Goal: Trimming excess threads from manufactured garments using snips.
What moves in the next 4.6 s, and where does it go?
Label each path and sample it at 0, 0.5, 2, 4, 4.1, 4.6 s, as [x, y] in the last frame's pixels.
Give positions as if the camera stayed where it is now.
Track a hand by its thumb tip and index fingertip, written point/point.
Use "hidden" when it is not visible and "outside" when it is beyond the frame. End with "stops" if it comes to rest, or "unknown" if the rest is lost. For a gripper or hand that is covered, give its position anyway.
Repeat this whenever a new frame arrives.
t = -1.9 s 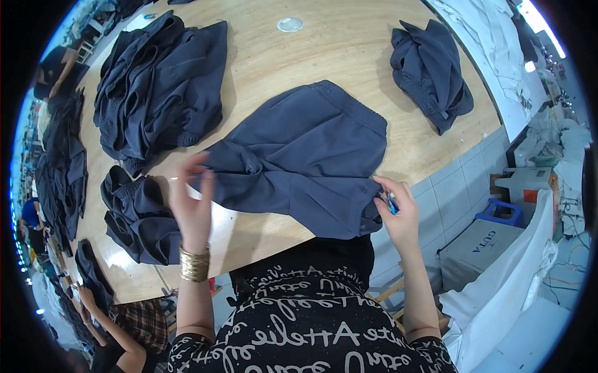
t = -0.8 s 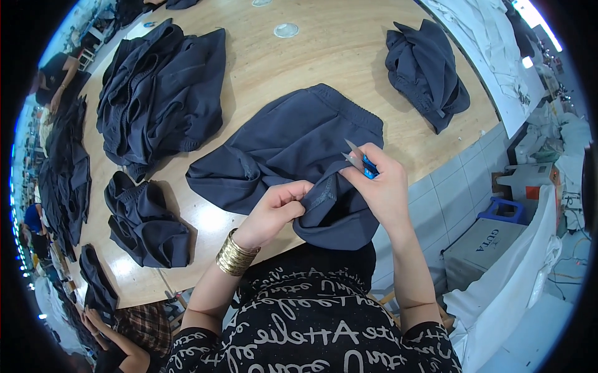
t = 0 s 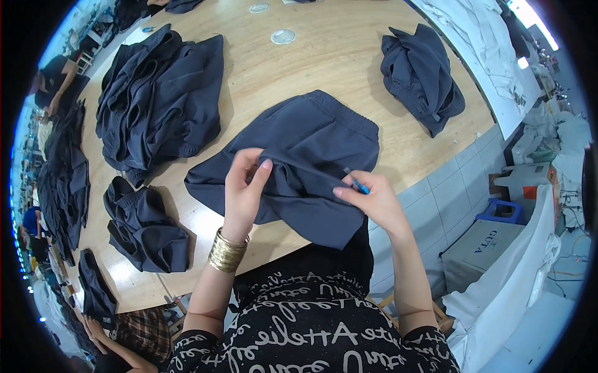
dark navy shorts: [294, 166] [289, 159] [285, 157] [289, 157] [289, 156] [289, 164]
blue thread snips: [357, 185] [348, 184] [335, 206] [336, 206] [336, 206] [368, 190]
left hand: [275, 162]/[278, 165] [299, 186]/[318, 199] [308, 211]/[303, 182] [308, 208]/[301, 182] [307, 209]/[301, 182] [303, 249]/[302, 242]
right hand: [336, 194]/[345, 192] [318, 182]/[326, 187] [326, 213]/[341, 193] [326, 213]/[342, 196] [326, 213]/[341, 196] [348, 192]/[360, 176]

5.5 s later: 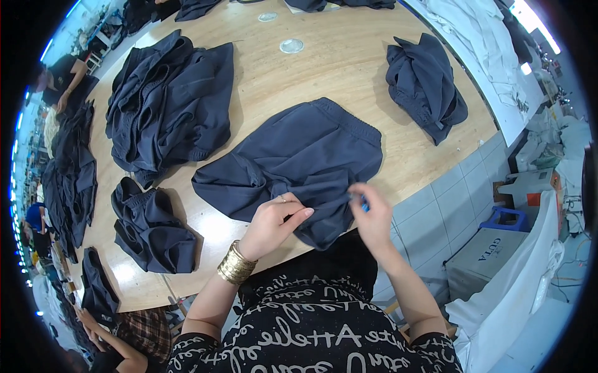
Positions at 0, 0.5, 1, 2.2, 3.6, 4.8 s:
blue thread snips: [363, 202] [366, 199] [357, 228] [357, 220] stops
left hand: [309, 216]/[306, 211] [304, 180]/[313, 173] [314, 193]/[317, 190] [324, 207]/[330, 201] [323, 209]/[329, 205] [324, 209]/[331, 206]
right hand: [349, 201]/[351, 188] [345, 194]/[346, 177] [345, 226]/[347, 215] [347, 225]/[362, 209] [345, 221]/[358, 206] [347, 217]/[357, 210]

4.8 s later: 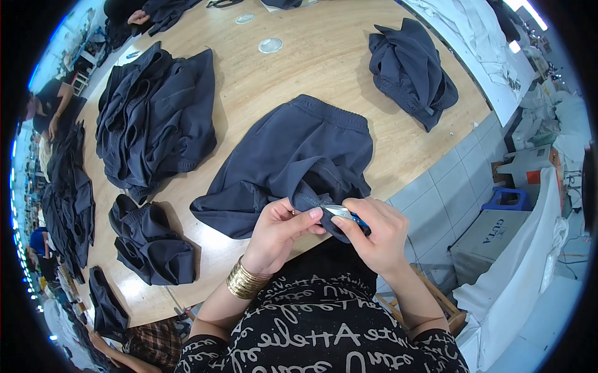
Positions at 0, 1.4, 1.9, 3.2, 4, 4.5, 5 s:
dark navy shorts: [292, 168] [307, 180] [302, 184] [304, 187] stops
blue thread snips: [346, 215] [327, 221] [358, 177] [333, 208] [332, 212] [331, 209] [340, 212]
left hand: [313, 210]/[320, 206] [322, 119]/[319, 112] [263, 171]/[282, 165] [294, 207]/[294, 192] unknown
right hand: [337, 216]/[347, 208] [332, 223]/[323, 208] [340, 182]/[356, 156] [330, 217]/[342, 200] [328, 222]/[338, 203] [328, 217]/[338, 201] [330, 217]/[341, 202]

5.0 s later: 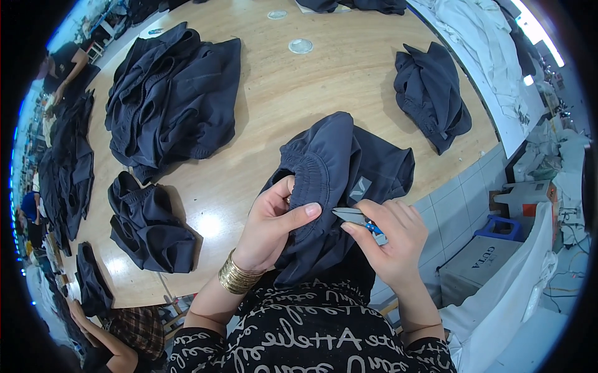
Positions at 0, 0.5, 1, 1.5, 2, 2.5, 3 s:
dark navy shorts: [332, 193] [334, 194] [333, 193] [334, 194] [331, 194] [326, 194] [320, 202]
blue thread snips: [360, 221] [359, 216] [356, 216] [355, 219] [352, 217] [402, 203] [414, 152]
left hand: [318, 207]/[317, 184] [318, 205]/[317, 186] [321, 211]/[306, 202] [321, 212]/[298, 204] [322, 214]/[301, 202] [320, 240]/[326, 227] [268, 184]/[268, 173]
right hand: [349, 224]/[363, 212] [350, 221]/[365, 208] [348, 222]/[362, 207] [343, 225]/[359, 209] [342, 222]/[358, 208] [373, 199]/[379, 192] [384, 154]/[383, 146]

